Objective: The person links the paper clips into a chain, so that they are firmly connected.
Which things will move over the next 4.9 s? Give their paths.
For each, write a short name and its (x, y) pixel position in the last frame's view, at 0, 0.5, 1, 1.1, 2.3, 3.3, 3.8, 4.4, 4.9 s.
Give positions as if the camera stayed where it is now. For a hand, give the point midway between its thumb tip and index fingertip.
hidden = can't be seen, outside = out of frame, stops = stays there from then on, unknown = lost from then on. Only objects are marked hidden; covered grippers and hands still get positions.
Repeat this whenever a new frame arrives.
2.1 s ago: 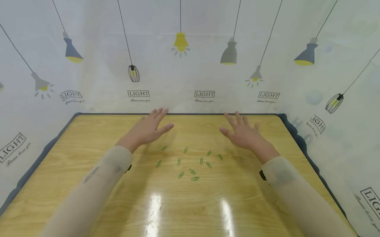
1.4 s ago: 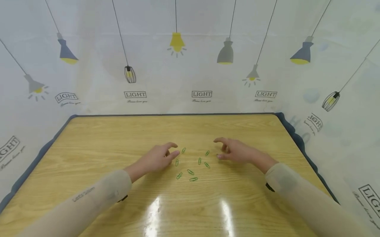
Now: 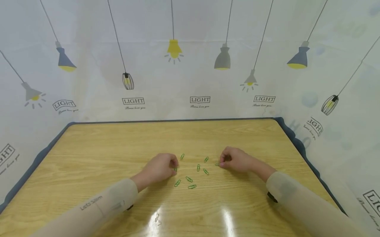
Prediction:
green paper clip: (176, 170) (179, 156) (187, 154) (188, 155) (188, 157) (187, 157) hidden hidden hidden
green paper clip: (218, 165) (215, 156) (196, 153) (193, 155) (191, 153) (192, 154) (191, 152) stops
left hand: (178, 168) (181, 153) (188, 150) (189, 150) (189, 153) (191, 153) (190, 152) stops
right hand: (220, 161) (216, 155) (198, 152) (196, 153) (195, 151) (196, 151) (204, 145) (205, 158) (205, 158)

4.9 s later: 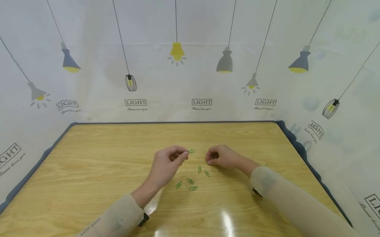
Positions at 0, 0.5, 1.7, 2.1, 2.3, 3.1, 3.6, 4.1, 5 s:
green paper clip: (207, 161) (200, 142) (194, 147) (198, 146) (200, 145) (196, 144) (196, 145) (194, 144) (192, 144)
left hand: (190, 151) (190, 152) (192, 150) (192, 150) (194, 152) (198, 145) (195, 146) (193, 146) (190, 145)
right hand: (206, 159) (201, 141) (196, 143) (200, 143) (203, 142) (201, 142) (202, 146) (205, 155) (206, 170)

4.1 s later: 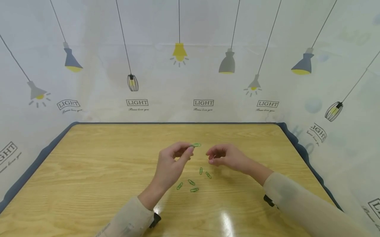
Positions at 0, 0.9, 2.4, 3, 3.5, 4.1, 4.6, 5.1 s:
green paper clip: (208, 175) (208, 175) (196, 138) (192, 141) (194, 143) (193, 142) (197, 139) (196, 142)
right hand: (207, 157) (207, 172) (200, 138) (196, 138) (198, 141) (197, 140) (202, 139) (200, 142)

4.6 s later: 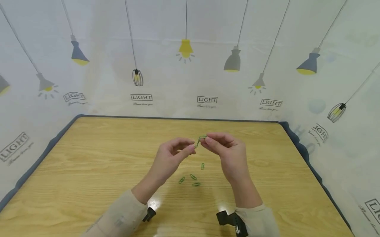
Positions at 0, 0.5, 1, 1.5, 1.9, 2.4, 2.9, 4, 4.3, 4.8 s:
green paper clip: (203, 137) (201, 140) (199, 141) (200, 137) (196, 136) (194, 137) (190, 137) (199, 138) stops
green paper clip: (202, 167) (202, 167) (202, 167) (202, 167) (202, 167) (204, 168) (211, 165) (204, 128) (204, 129) (202, 133)
left hand: (195, 143) (200, 140) (196, 140) (197, 138) (194, 136) (193, 137) (188, 136) (197, 137) stops
right hand: (206, 137) (204, 139) (210, 138) (204, 155) (205, 159) (204, 165) (209, 159) (207, 128) (205, 129) (205, 135)

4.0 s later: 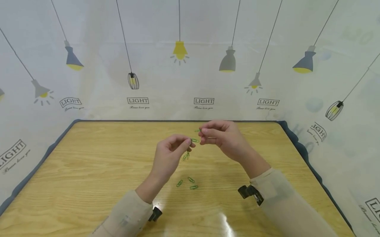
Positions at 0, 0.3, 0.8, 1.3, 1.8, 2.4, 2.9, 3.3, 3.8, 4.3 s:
green paper clip: (198, 130) (198, 132) (196, 136) (204, 131) (194, 136) (194, 139) (197, 140) (197, 141) (200, 136) (196, 139)

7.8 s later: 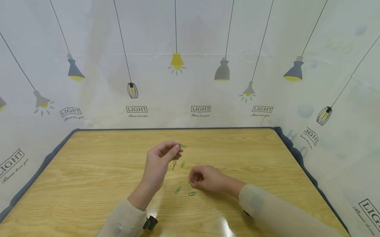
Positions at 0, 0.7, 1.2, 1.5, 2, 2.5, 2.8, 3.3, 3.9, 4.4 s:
green paper clip: (173, 167) (179, 169) (182, 169) (178, 169) (180, 168) (181, 169) (178, 171) (184, 174) (179, 182) (158, 183)
green paper clip: (175, 162) (178, 163) (180, 163) (179, 163) (180, 163) (181, 164) (178, 166) (184, 168) (177, 178) hidden
green paper clip: (191, 183) (197, 168) (196, 140) (190, 141) (187, 145) (189, 147) (188, 148) (187, 146) (182, 159) (162, 160)
left hand: (181, 145) (181, 144) (183, 145) (184, 145) (185, 146) (185, 147) (183, 149) (185, 152) (180, 158) (163, 160)
right hand: (192, 180) (196, 166) (197, 140) (193, 139) (190, 142) (191, 144) (191, 145) (190, 145) (184, 158) (193, 164)

